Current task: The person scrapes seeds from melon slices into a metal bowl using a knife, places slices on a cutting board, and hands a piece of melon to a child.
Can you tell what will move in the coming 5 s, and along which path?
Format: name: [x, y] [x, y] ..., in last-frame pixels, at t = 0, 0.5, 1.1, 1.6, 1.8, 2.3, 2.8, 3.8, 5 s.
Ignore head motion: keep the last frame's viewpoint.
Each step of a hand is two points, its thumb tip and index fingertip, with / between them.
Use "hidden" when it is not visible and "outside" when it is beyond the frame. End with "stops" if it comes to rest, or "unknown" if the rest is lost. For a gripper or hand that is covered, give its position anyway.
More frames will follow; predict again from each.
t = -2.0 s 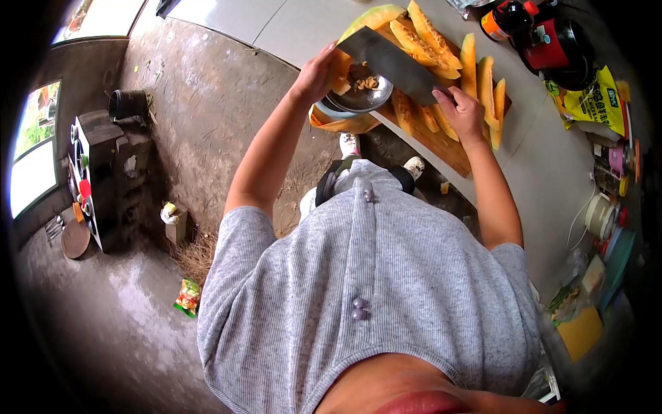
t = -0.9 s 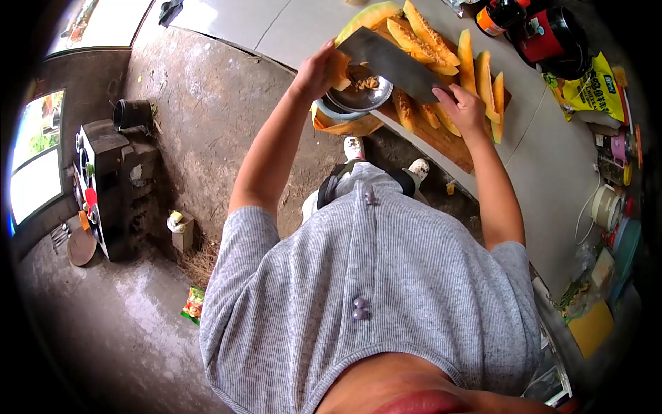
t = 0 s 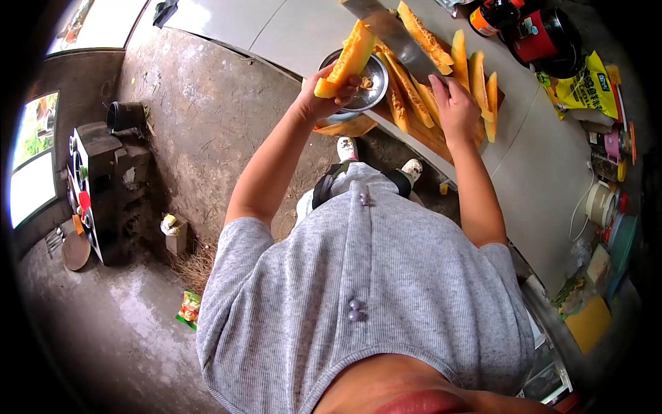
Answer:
steel cleaver: [398, 39] [378, 60] [381, 59] [367, 87] [380, 69] [384, 79] [382, 75] [406, 71] [448, 88]
orange melon slice: [350, 59] [349, 51] [346, 48] [345, 46] [346, 46] [346, 41] [344, 40] [349, 39] [333, 37]
left hand: [337, 61]/[355, 66] [329, 57]/[348, 67] [326, 56]/[348, 67] [324, 53]/[344, 62] [324, 51]/[344, 63] [324, 48]/[344, 62] [323, 47]/[342, 60] [328, 48]/[346, 51] [324, 61]/[334, 60]
right hand: [432, 79]/[439, 84] [425, 90]/[440, 98] [426, 89]/[442, 100] [416, 106]/[433, 111] [422, 97]/[439, 104] [419, 101]/[436, 108] [425, 98]/[442, 107] [442, 111]/[450, 112] [465, 135]/[462, 147]

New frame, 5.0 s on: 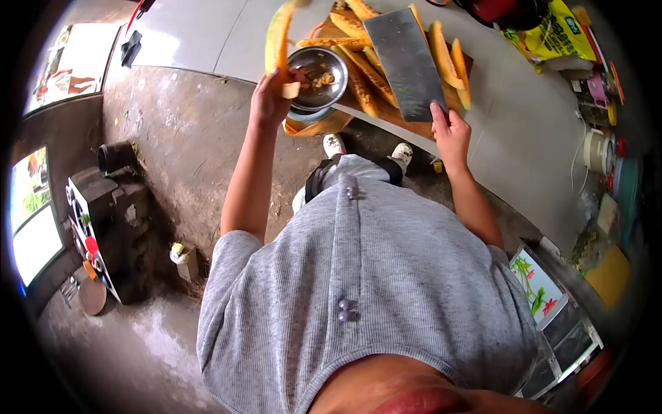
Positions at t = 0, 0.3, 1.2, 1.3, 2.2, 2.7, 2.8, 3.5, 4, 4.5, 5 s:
steel cleaver: [405, 64] [453, 73] [522, 122] [524, 121] [513, 115] [518, 115] [518, 112] [481, 89] [471, 103] [483, 117] [482, 88]
orange melon slice: [277, 43] [294, 56] [421, 80] [419, 78] [420, 76] [418, 73] [423, 77] stops
orange melon slice: [374, 60] [374, 60] [374, 60] [374, 60] [374, 60] [374, 60] [374, 60] [374, 60] [374, 60] [400, 88] [389, 69]
left hand: [276, 68]/[286, 64] [300, 81]/[312, 72] [438, 96]/[441, 98] [441, 97]/[443, 101] [464, 111]/[441, 108] [445, 107]/[439, 108] [445, 98]/[437, 100] [363, 71]/[357, 70] [390, 79]/[400, 72] [386, 84]/[407, 77] [402, 77]/[408, 59]
right hand: [433, 107]/[434, 120] [465, 115]/[462, 130] [530, 157]/[526, 167] [532, 155]/[528, 166] [525, 149]/[521, 159] [527, 149]/[523, 160] [527, 146]/[522, 158] [496, 128]/[492, 143] [485, 144]/[480, 155] [492, 155]/[487, 167] [494, 130]/[489, 142]

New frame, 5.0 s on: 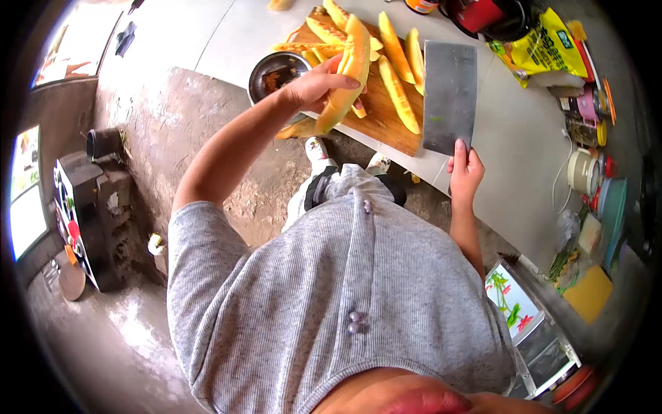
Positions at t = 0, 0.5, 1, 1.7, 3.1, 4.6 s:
steel cleaver: [450, 97] [318, 70] [285, 90] [308, 92] [312, 61] [310, 88]
orange melon slice: [349, 76] [257, 101] [240, 113] [249, 117] [211, 100] [240, 104]
left hand: [357, 84]/[368, 66] [252, 85]/[277, 87] [240, 104]/[262, 105] [249, 114]/[267, 113] [196, 114]/[196, 91] [239, 107]/[258, 99]
right hand: [459, 142]/[453, 154] [367, 94]/[377, 93] [330, 109]/[347, 113] [352, 118]/[367, 125] [342, 95]/[354, 116] [348, 116]/[365, 123]

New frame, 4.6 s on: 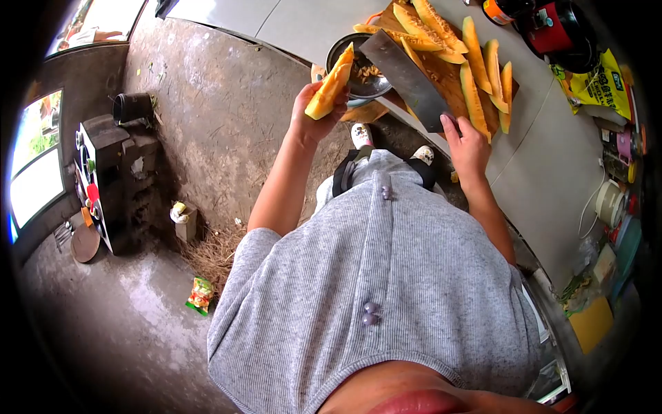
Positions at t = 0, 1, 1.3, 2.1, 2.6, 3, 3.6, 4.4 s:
orange melon slice: [332, 82] [342, 83] [339, 86] [343, 93] [342, 91] [345, 95] [332, 98] [332, 96]
left hand: [321, 83]/[343, 80] [332, 67]/[353, 72] [335, 66]/[351, 73] [345, 73]/[352, 74] [341, 76]/[352, 82] [340, 76]/[361, 85] [327, 80]/[349, 85] [327, 78]/[349, 87]
right hand: [444, 118]/[455, 128] [450, 119]/[457, 128] [446, 118]/[453, 125] [438, 117]/[445, 120] [438, 115]/[445, 124] [441, 113]/[451, 128] [440, 112]/[451, 122] [435, 109]/[446, 122]

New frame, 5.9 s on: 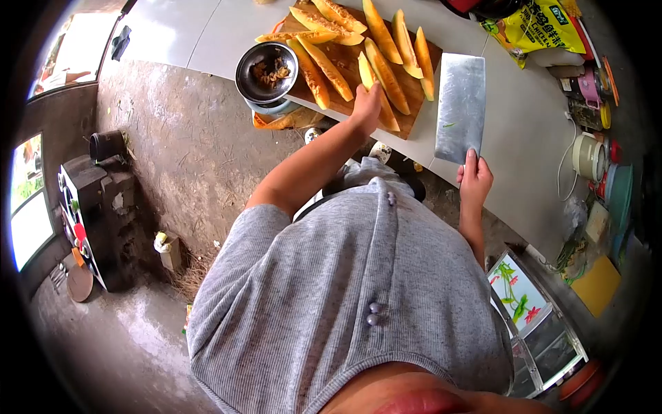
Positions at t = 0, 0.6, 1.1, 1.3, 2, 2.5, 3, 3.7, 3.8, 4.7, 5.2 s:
steel cleaver: [460, 108] [457, 102] [466, 109] [472, 115] [431, 105] [434, 109] [440, 110] [430, 100] [427, 100] [419, 84] [312, 56]
orange melon slice: [326, 67] [326, 67] [326, 67] [326, 67] [326, 67] [320, 61] [331, 65] [346, 73] [346, 75] [293, 43] [245, 77]
left hand: [378, 80]/[377, 83] [361, 101]/[364, 105] [391, 99]/[371, 88] [389, 96]/[376, 86] [336, 95]/[348, 88] [328, 79]/[338, 72] [342, 81]/[356, 76] [319, 70]/[329, 56] [318, 74]/[329, 63] [273, 63]/[308, 53] [232, 82]/[252, 86]
right hand: [471, 150]/[464, 165] [476, 142]/[472, 158] [487, 146]/[482, 162] [491, 151]/[486, 166] [461, 142]/[463, 160] [465, 143]/[469, 160] [470, 144]/[473, 159] [454, 140]/[454, 154] [448, 141]/[447, 154] [436, 132]/[431, 148] [360, 93]/[365, 102]

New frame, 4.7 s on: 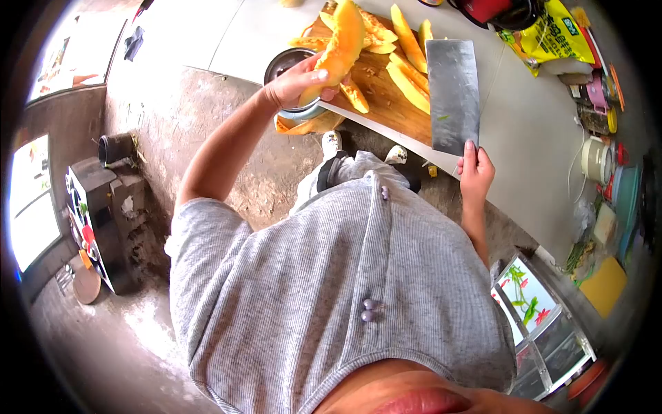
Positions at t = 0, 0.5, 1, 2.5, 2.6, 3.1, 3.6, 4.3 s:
steel cleaver: [453, 96] [355, 64] [306, 56] [328, 79] [331, 76] [320, 59] [319, 87] [325, 88]
orange melon slice: [342, 50] [283, 81] [257, 88] [269, 57] [271, 58] [274, 80] [262, 70] [258, 66]
left hand: [325, 69]/[353, 61] [268, 85]/[289, 90] [248, 81]/[263, 90] [257, 57]/[272, 65] [258, 60]/[274, 66] [264, 74]/[280, 86] [250, 72]/[267, 77] [256, 74]/[269, 73]
right hand: [469, 142]/[463, 157] [404, 104]/[407, 112] [348, 68]/[360, 72] [374, 96]/[388, 100] [375, 99]/[387, 103] [365, 86]/[385, 97] [368, 108]/[384, 115] [370, 118]/[382, 120]

